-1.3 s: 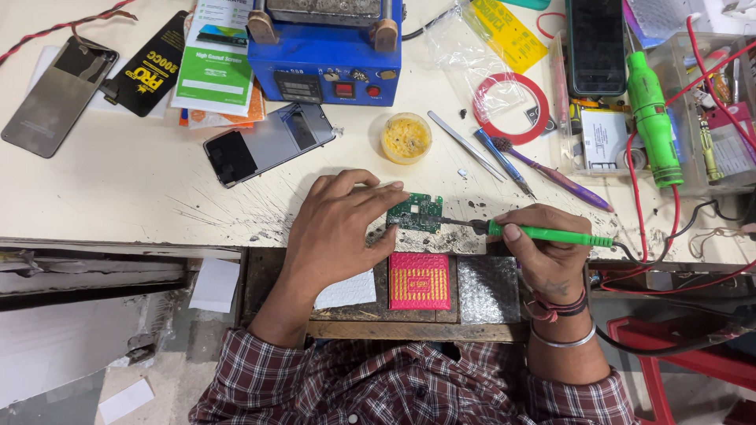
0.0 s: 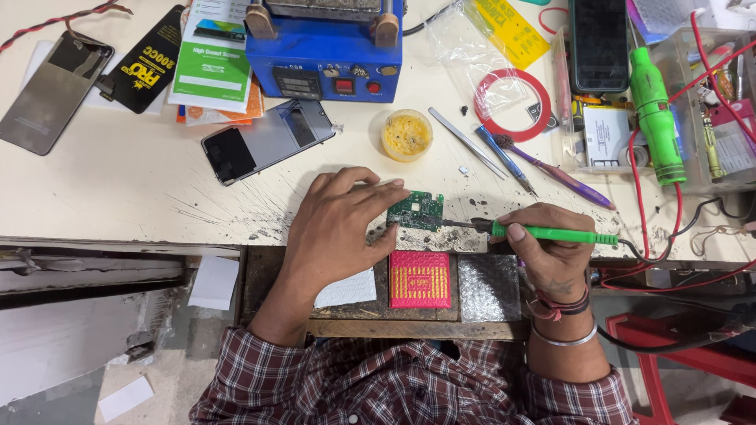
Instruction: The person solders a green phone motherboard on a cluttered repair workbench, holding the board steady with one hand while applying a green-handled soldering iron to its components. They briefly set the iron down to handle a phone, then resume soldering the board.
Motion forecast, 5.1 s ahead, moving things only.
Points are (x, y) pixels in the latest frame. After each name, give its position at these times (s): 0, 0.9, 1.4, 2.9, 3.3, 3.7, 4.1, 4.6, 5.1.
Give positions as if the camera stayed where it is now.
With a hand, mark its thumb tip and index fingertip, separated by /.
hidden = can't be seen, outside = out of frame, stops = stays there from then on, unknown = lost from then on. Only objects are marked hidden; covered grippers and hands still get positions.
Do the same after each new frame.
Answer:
green-handled soldering iron: (540, 233) (543, 236) (539, 233) (515, 217) (517, 216) (517, 219) (536, 227) (540, 238) (536, 241)
left hand: (395, 226)/(402, 191) (395, 227)/(402, 191) (394, 228)/(401, 193) (393, 222)/(404, 185) (386, 220)/(398, 180) (382, 218)/(396, 176) (394, 224)/(403, 176) (396, 230)/(407, 187) (396, 231)/(407, 192)
right hand: (512, 225)/(507, 222) (514, 226)/(511, 224) (510, 226)/(506, 222) (492, 214)/(486, 208) (493, 212)/(485, 210) (491, 214)/(484, 212) (502, 225)/(501, 217) (506, 231)/(506, 226) (504, 234)/(503, 227)

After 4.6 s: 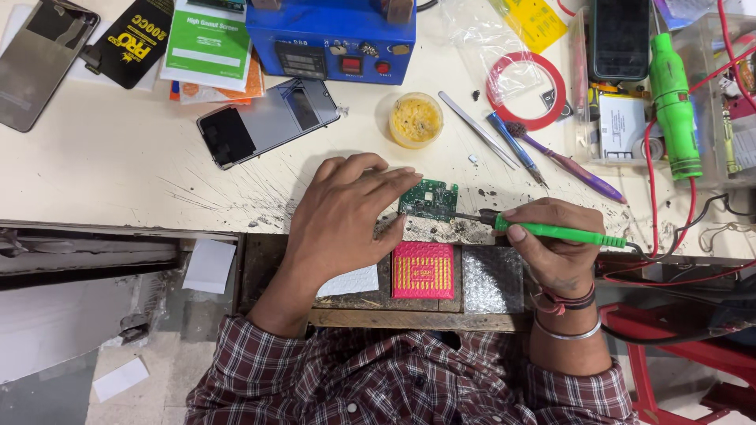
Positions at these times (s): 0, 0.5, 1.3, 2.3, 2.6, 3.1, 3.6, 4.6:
left hand: (400, 218)/(412, 174) (399, 220)/(412, 180) (396, 221)/(411, 179) (412, 225)/(412, 171) stops

